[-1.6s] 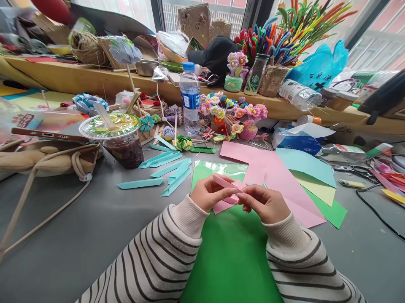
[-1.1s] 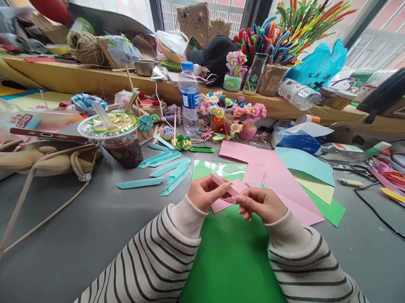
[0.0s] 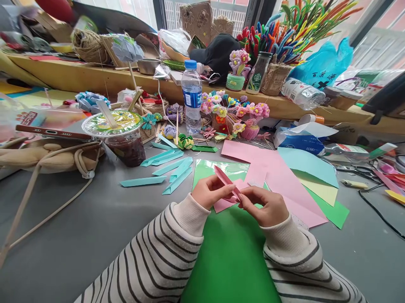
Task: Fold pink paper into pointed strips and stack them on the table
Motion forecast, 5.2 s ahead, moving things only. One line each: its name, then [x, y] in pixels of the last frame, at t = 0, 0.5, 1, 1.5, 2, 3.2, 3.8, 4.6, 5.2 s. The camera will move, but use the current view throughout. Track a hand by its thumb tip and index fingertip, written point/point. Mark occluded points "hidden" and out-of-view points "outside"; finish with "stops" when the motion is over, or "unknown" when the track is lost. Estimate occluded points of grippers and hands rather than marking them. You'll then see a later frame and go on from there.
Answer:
pointed pink paper strip: [228, 183] [227, 183] [227, 185] [226, 185] [218, 194] [235, 174] [237, 178] [241, 176] [223, 181]
left hand: [238, 188]/[234, 187] [235, 185]/[234, 181] [235, 183]/[236, 185] [222, 171]/[230, 171] [204, 160]/[211, 162] [240, 172]/[238, 181] [233, 172]/[241, 175] [221, 158]/[236, 163] [221, 159]/[223, 170]
right hand: [241, 197]/[236, 197] [240, 194]/[235, 191] [236, 197]/[236, 203] [237, 193]/[234, 202] [230, 197]/[233, 197] [241, 187]/[234, 190] [244, 189]/[239, 178] [240, 187]/[238, 193] [231, 192]/[232, 203]

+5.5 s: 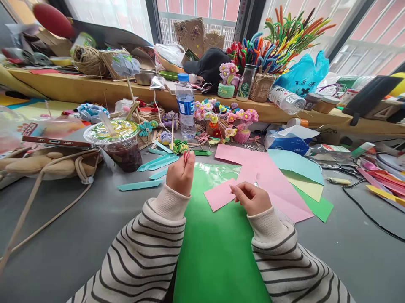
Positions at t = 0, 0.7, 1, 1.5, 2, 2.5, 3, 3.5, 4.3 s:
pointed pink paper strip: [187, 157] [206, 171] [196, 171] stops
small pink paper rectangle: [221, 195] [228, 187] [234, 185] [234, 184] [239, 177] [230, 193] [228, 176] [229, 182] [227, 190]
left hand: [197, 155]/[194, 170] [213, 172]/[204, 159] [226, 179]/[225, 176] [231, 188]/[227, 189] [219, 169]/[224, 178] [227, 179]/[222, 188] [219, 171]/[213, 173] [216, 167]/[221, 179] [225, 177]/[222, 177]
right hand: [232, 187]/[232, 194] [235, 192]/[227, 186] [243, 181]/[240, 179] [240, 182]/[238, 182] [252, 179]/[242, 185] [232, 189]/[231, 182] [238, 183]/[239, 183] [244, 188]/[234, 178] [238, 188]/[234, 181]

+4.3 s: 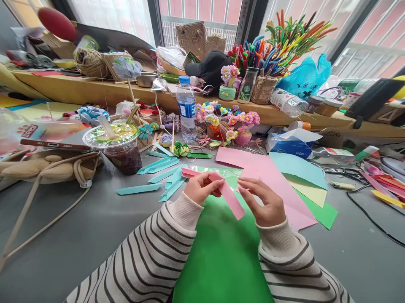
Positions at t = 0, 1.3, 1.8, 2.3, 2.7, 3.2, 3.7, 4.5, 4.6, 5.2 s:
small pink paper rectangle: [229, 196] [234, 218] [236, 219] [240, 220] [232, 198] [232, 198] [232, 198] [232, 199] [232, 199] [229, 194]
left hand: [226, 182]/[223, 181] [237, 199]/[235, 202] [237, 201]/[237, 202] [239, 206]/[239, 209] [231, 188]/[228, 191] [231, 188]/[228, 190] [230, 188]/[227, 189] [227, 183]/[224, 184] [227, 183]/[223, 183] [223, 178]/[221, 178]
right hand: [240, 193]/[235, 186] [236, 190]/[235, 192] [236, 190]/[236, 194] [234, 191]/[235, 195] [231, 195]/[229, 198] [231, 195]/[230, 200] [231, 196]/[232, 202] [229, 196]/[232, 204] [229, 196]/[231, 204] [229, 196]/[235, 205]

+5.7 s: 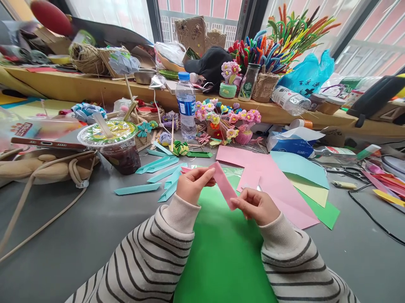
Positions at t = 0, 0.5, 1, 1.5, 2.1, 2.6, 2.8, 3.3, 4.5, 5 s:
small pink paper rectangle: [225, 186] [239, 213] [244, 223] [246, 230] [243, 223] [244, 213] [243, 209] [217, 176] [236, 191] [235, 189]
left hand: [218, 171]/[216, 172] [235, 192]/[232, 194] [236, 195]/[233, 196] [238, 201]/[236, 201] [236, 197]/[237, 199] [236, 195]/[233, 196] [234, 192]/[231, 191] [209, 169]/[205, 170] [230, 192]/[234, 185] [227, 191]/[231, 190]
right hand: [232, 202]/[241, 209] [241, 193]/[240, 195] [236, 196]/[238, 202] [235, 203]/[237, 209] [235, 203]/[239, 210] [238, 200]/[233, 202] [240, 200]/[236, 201] [255, 189]/[252, 191] [249, 192]/[241, 191] [251, 192]/[246, 191]

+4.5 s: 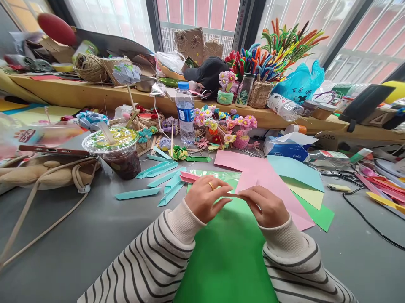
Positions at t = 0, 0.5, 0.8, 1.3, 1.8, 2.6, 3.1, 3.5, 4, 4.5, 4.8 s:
small pink paper rectangle: [234, 195] [233, 194] [230, 195] [232, 196] [231, 192] [228, 201] [231, 209] [233, 212] [230, 205] [229, 205] [232, 201]
left hand: [228, 197]/[232, 190] [225, 195]/[229, 194] [227, 198]/[231, 197] [225, 196]/[228, 195] [213, 187]/[217, 186] [229, 195]/[229, 199] [234, 202]/[231, 204] [237, 205]/[230, 209] [232, 197]/[228, 202] [232, 198]/[228, 205] [233, 197]/[229, 201]
right hand: [246, 196]/[239, 196] [249, 196]/[244, 195] [241, 199]/[237, 197] [242, 197]/[237, 197] [249, 193]/[244, 195] [235, 197]/[234, 201] [236, 195]/[239, 203] [238, 195]/[242, 203] [238, 193]/[240, 205] [230, 202]/[237, 212] [235, 197]/[235, 201]

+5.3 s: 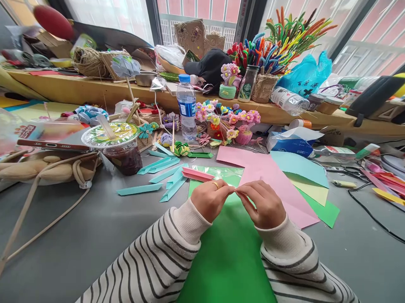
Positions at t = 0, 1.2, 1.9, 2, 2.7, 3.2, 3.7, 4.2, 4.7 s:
small pink paper rectangle: [235, 191] [234, 190] [232, 190] [232, 190] [235, 190] [235, 190] [235, 190] [231, 193] [233, 202]
left hand: [231, 192]/[236, 190] [228, 192]/[235, 190] [230, 191]/[233, 189] [227, 189]/[231, 189] [230, 192]/[228, 180] [237, 202]/[238, 187] [236, 200]/[236, 190] [234, 194]/[233, 189] [235, 197]/[234, 196]
right hand: [240, 193]/[236, 192] [241, 193]/[235, 191] [238, 191]/[233, 192] [240, 191]/[234, 191] [237, 193]/[235, 196] [234, 194]/[235, 201] [234, 193]/[234, 199] [235, 192]/[234, 199] [243, 188]/[242, 184]

